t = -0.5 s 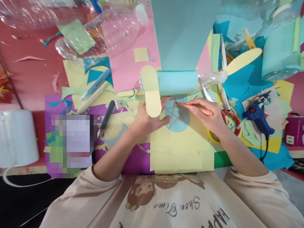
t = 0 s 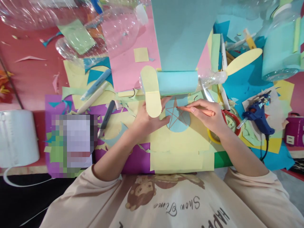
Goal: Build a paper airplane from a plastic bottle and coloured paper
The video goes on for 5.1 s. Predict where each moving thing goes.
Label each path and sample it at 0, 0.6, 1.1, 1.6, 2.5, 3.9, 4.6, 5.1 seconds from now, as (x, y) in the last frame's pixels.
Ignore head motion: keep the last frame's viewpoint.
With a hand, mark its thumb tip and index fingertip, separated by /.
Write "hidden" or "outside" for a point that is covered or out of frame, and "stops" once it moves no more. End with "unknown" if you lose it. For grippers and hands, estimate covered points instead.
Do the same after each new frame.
right hand: (190, 110)/(187, 111) (192, 107)/(188, 105) (189, 108)/(186, 103) (190, 109)/(187, 107) (192, 109)/(189, 110) (190, 110)/(187, 109) (189, 111)/(188, 113) (192, 112)/(193, 117)

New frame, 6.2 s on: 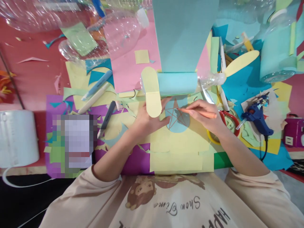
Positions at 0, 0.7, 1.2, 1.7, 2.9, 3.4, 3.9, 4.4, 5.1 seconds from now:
orange marker pen: (197, 112) (193, 117) (194, 113) (194, 117) (194, 113) (194, 117) (195, 115) stops
right hand: (188, 112)/(187, 112) (184, 119)/(181, 118) (186, 114)/(184, 114) (184, 119)/(183, 119) (186, 114)/(183, 113) (185, 120)/(183, 120) (186, 116)/(184, 116) stops

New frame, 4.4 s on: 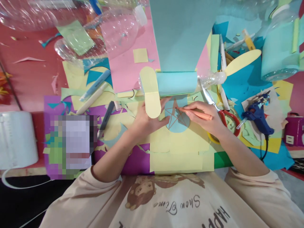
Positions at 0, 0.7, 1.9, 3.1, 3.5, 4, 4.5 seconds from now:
right hand: (186, 114)/(184, 113) (186, 114)/(185, 114) (186, 118)/(186, 121) (187, 118)/(189, 123) (188, 114)/(186, 113) (186, 117)/(185, 118) (187, 114)/(185, 115)

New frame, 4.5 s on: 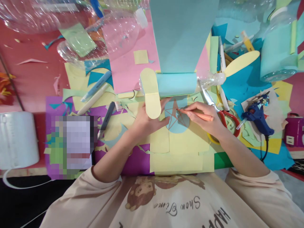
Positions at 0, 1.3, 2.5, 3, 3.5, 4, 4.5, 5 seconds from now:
right hand: (187, 114)/(185, 115) (187, 115)/(187, 118) (191, 110)/(191, 114) (187, 114)/(189, 118) stops

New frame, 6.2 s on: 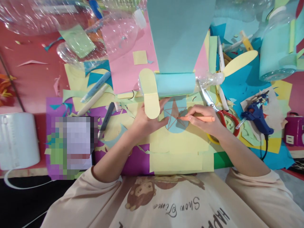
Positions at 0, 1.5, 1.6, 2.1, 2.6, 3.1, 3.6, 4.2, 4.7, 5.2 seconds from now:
orange marker pen: (197, 118) (192, 118) (192, 118) (192, 120) (192, 122) (192, 123) (190, 129) (190, 128) (191, 125) (192, 120)
right hand: (187, 117)/(189, 122) (183, 119)/(183, 119) (183, 120)/(183, 119) (183, 122)/(183, 123) (182, 123)/(183, 125) (182, 124)/(184, 126) (182, 129)/(183, 133) (181, 128)/(183, 132) (182, 126)/(183, 129) (184, 120)/(183, 121)

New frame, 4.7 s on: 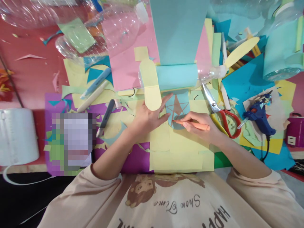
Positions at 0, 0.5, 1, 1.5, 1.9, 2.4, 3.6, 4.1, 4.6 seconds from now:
right hand: (183, 125)/(184, 127) (185, 118)/(184, 120) (184, 122)/(185, 125) (182, 127)/(182, 127) (181, 129)/(180, 130) (181, 127)/(181, 129) (184, 124)/(185, 127) (184, 122)/(186, 126) (186, 120)/(189, 124)

